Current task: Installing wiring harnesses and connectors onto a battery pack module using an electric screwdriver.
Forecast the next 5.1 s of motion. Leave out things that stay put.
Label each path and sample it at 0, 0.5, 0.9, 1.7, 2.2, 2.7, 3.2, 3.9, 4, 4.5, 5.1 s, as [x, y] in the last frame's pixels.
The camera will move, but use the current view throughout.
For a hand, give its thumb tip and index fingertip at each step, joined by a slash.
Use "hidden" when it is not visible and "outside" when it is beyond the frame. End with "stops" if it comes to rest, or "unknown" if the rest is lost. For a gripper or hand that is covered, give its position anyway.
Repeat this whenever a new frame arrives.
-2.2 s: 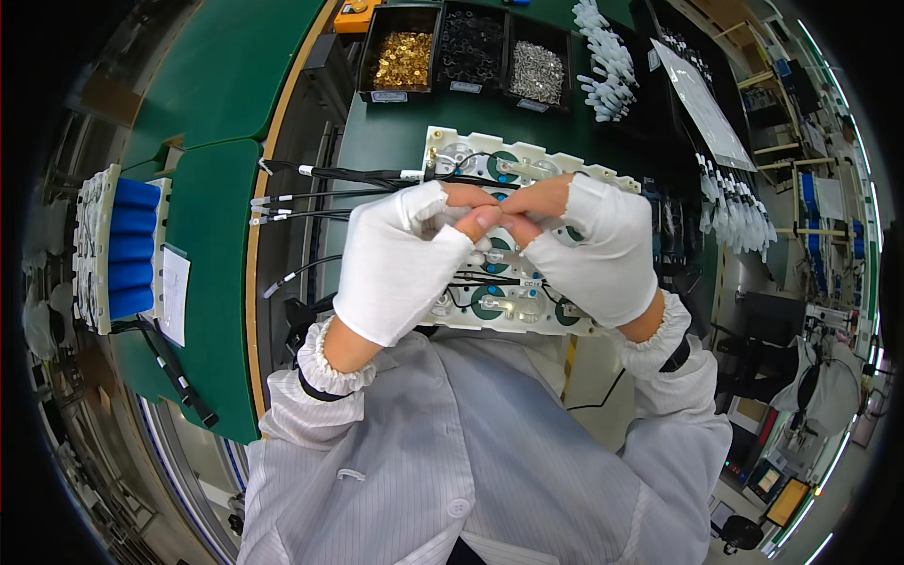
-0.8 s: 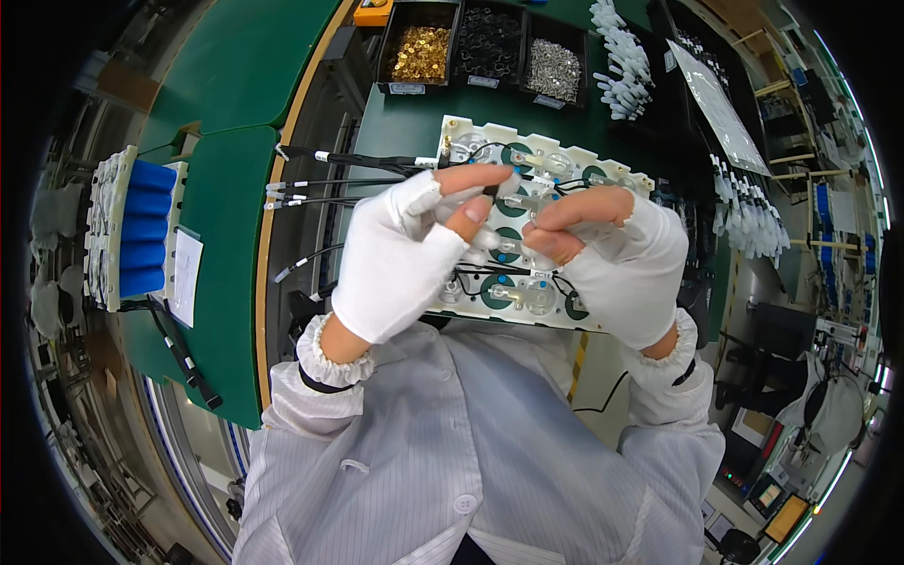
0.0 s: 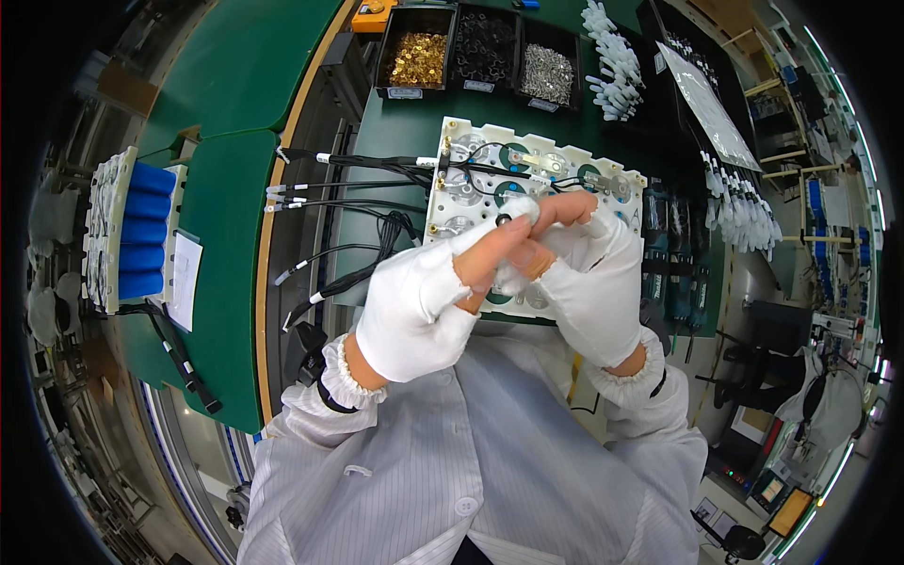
teal electric screwdriver with green bit: [678, 254] [678, 254] [678, 254] [678, 254] [675, 245] [783, 389] [705, 296] [693, 277] [676, 281] [687, 245] [673, 271]
left hand: [464, 278]/[533, 216] [410, 264]/[413, 247] [417, 250]/[414, 245] [421, 253]/[425, 238] [413, 261]/[411, 241] [429, 260]/[432, 249] [435, 252]/[443, 242] [430, 248]/[444, 240] [423, 247]/[442, 238] [419, 275]/[435, 259] [464, 281]/[451, 254]
right hand: [514, 243]/[524, 230] [463, 273]/[458, 246] [453, 267]/[463, 244] [477, 272]/[483, 257] [666, 291]/[688, 276] [738, 435]/[734, 384] [698, 413]/[541, 272] [664, 431]/[482, 277] [603, 449]/[450, 276] [647, 430]/[443, 275] [603, 425]/[449, 252]

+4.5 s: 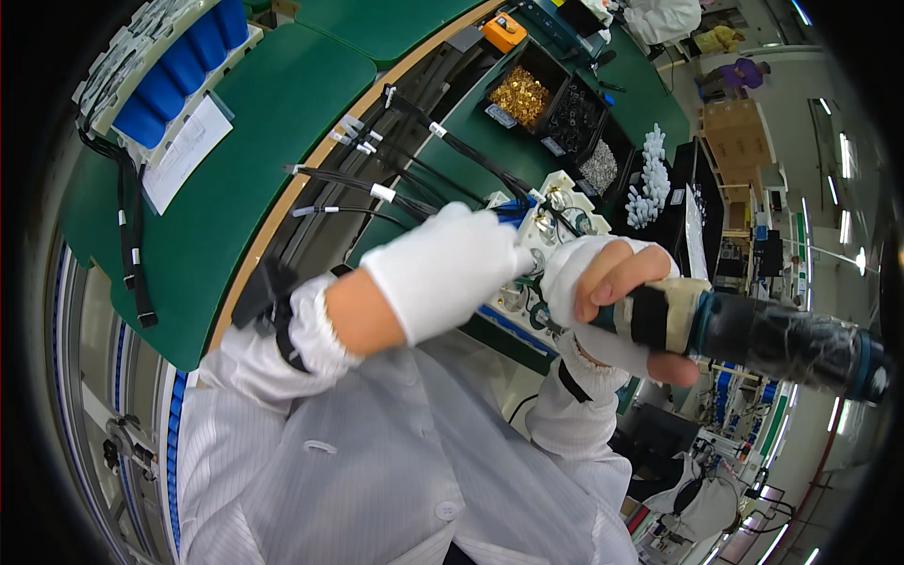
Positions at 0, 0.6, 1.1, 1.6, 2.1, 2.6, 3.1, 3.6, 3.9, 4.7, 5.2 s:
battery pack module with blue cells and wiring harness: [544, 247] [544, 247] [544, 247] [544, 247] [544, 247] [532, 272] [604, 303] [600, 255] [583, 265] outside outside
teal electric screwdriver with green bit: [727, 329] [719, 337] [718, 272] [702, 420] [621, 337] [618, 355] stops
left hand: [471, 279]/[493, 272] [503, 300]/[503, 273] [494, 315]/[511, 268] [401, 294]/[414, 262] [380, 220]/[387, 212] [393, 280]/[400, 268] [459, 349]/[464, 279] [500, 268]/[485, 229] [499, 210]/[468, 195] outside/[521, 564] outside
right hand: [684, 418]/[613, 299] [668, 411]/[618, 286] [714, 336]/[613, 237] [660, 439]/[677, 411] [616, 351]/[620, 356] [516, 342]/[534, 325] [604, 337]/[601, 339] [596, 325]/[591, 307] [619, 309]/[597, 307] outside outside

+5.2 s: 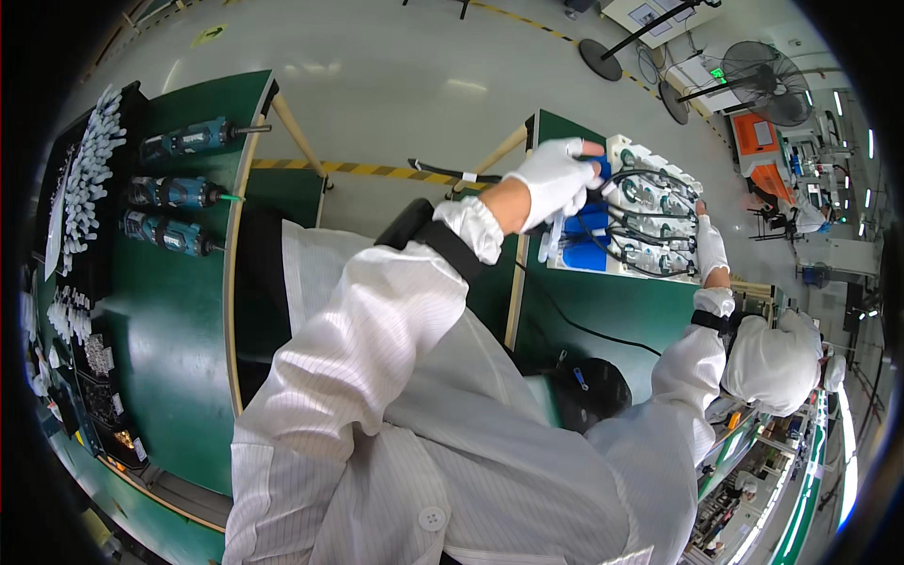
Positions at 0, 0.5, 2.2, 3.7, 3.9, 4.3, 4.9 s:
battery pack module with blue cells and wiring harness: [629, 212] [605, 232] [645, 265] hidden hidden hidden hidden
document in clear plastic sleeve: [58, 219] [58, 219] [616, 115] hidden hidden hidden hidden
left hand: [589, 167]/[601, 155] [498, 148]/[529, 123] [558, 142]/[557, 129] unknown
right hand: [698, 201]/[689, 225] [602, 169]/[601, 145] [871, 229]/[848, 225] unknown

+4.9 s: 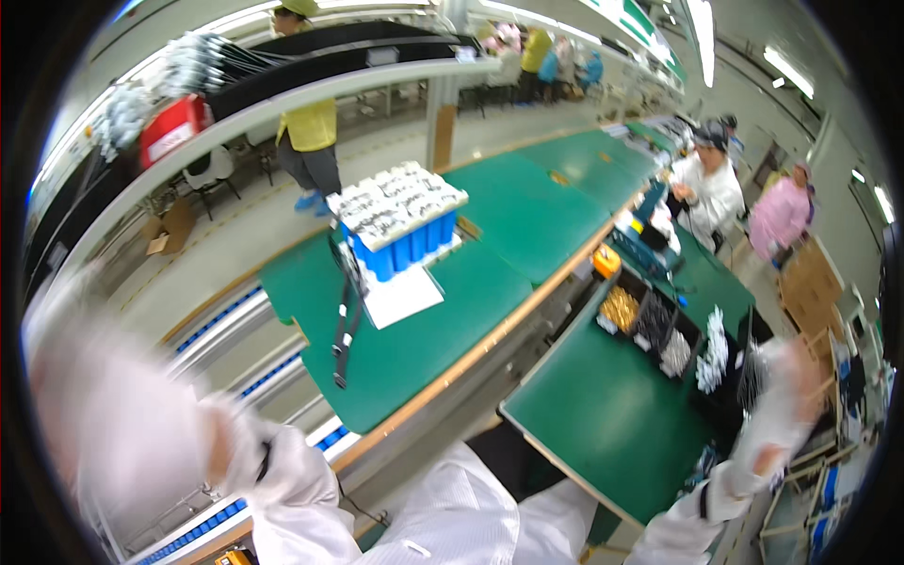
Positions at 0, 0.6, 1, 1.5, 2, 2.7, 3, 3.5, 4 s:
battery pack module with blue cells and white frame: [400, 219] [400, 223] [406, 290] [431, 288] [632, 410] [648, 414] stops
teal electric screwdriver with dark bit: [694, 483] [694, 483] [694, 483] [694, 483] [694, 483] [674, 505] [764, 496] [786, 424] [786, 416]
white printed paper sheet: [400, 294] [400, 294] [400, 294] [400, 294] [400, 294] [360, 327] [409, 290] [421, 312] [421, 312]
left hand: [178, 229]/[194, 186] [420, 224]/[420, 220] [362, 269]/[347, 277] [370, 225]/[354, 260] [612, 349]/[573, 372] [360, 358]/[352, 329] [421, 310]/[414, 280] [632, 455]/[653, 437] [631, 452]/[656, 445]
right hand: [754, 464]/[778, 366] [513, 295]/[507, 294] [475, 261]/[468, 285] [497, 272]/[485, 291] [682, 421]/[666, 439] [648, 527]/[668, 522] [752, 513]/[731, 502] [768, 445]/[747, 401] [765, 443]/[743, 396]

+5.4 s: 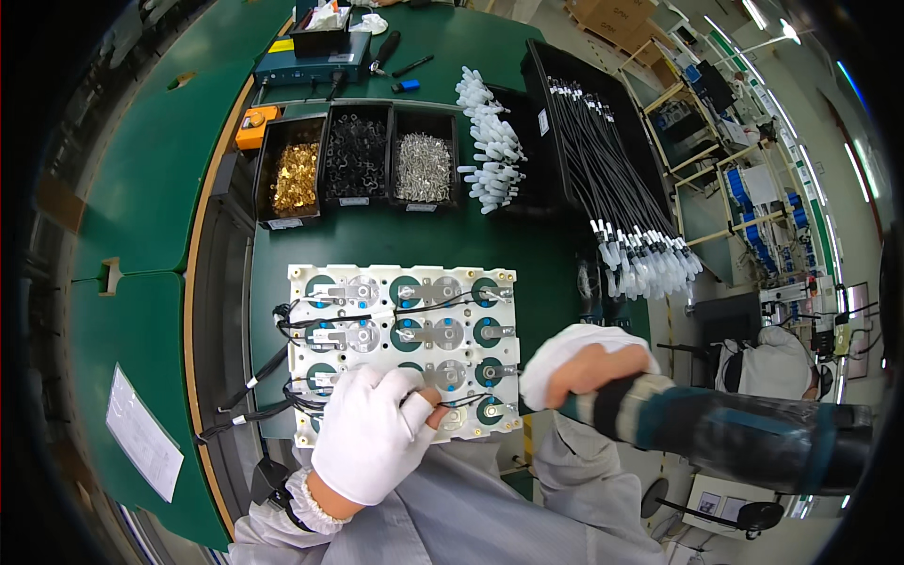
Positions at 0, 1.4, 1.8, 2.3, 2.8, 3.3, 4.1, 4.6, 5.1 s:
teal electric screwdriver with dark bit: [713, 428] [560, 296] [561, 312] stops
short black cable with white-sleeved terminals: hidden hidden [481, 390] [476, 376] [471, 362] [480, 402] [482, 406] [462, 446] [427, 460]
left hand: [429, 415]/[433, 401] [516, 159]/[470, 185] [453, 552]/[454, 488] [405, 399]/[389, 385] [469, 395]/[460, 385] [461, 418]/[462, 406] [476, 420]/[480, 407] [447, 397]/[444, 381] [432, 379]/[429, 371]
right hand: [575, 399]/[561, 372] [551, 328]/[567, 320] [495, 512]/[475, 517] [503, 428]/[523, 414] [514, 414]/[509, 405] [516, 412]/[505, 405] [506, 409]/[514, 400] [491, 452]/[501, 443] [510, 441]/[508, 443]

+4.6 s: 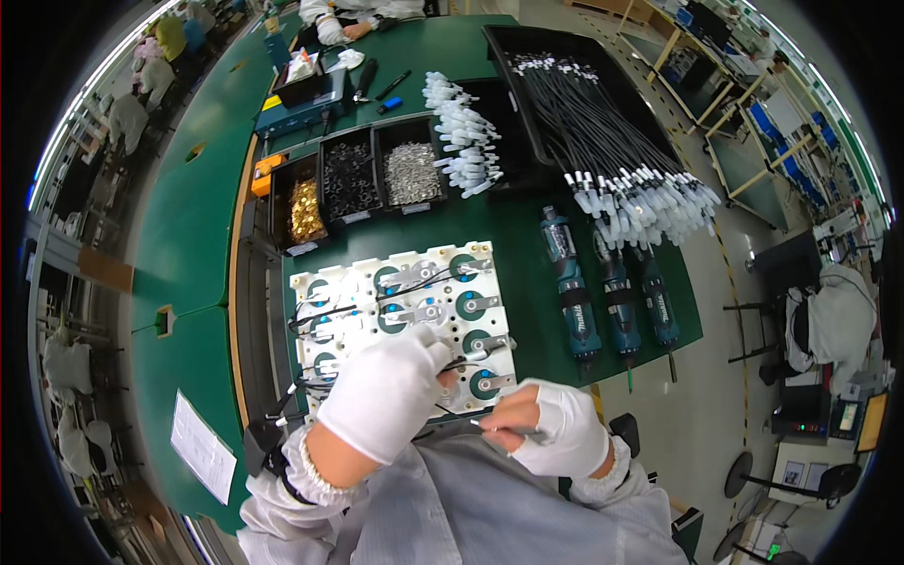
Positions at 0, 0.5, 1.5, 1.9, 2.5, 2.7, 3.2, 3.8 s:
short black cable with white-sleeved terminals: [459, 424] [423, 438] [451, 384] [466, 375] [463, 376] [460, 374] [497, 379] [408, 403]
left hand: [444, 376]/[438, 360] [419, 358]/[420, 351] [447, 412]/[456, 391] [447, 396]/[456, 385] [445, 397]/[461, 386] [448, 396]/[457, 382] [467, 397]/[473, 395] [316, 401]/[296, 420]
right hand: [493, 430]/[495, 418] [500, 415]/[484, 413] [500, 358]/[495, 346] [501, 373]/[501, 362] [510, 384]/[500, 372] [515, 385]/[497, 376] [542, 381]/[513, 377] [537, 393]/[527, 381]

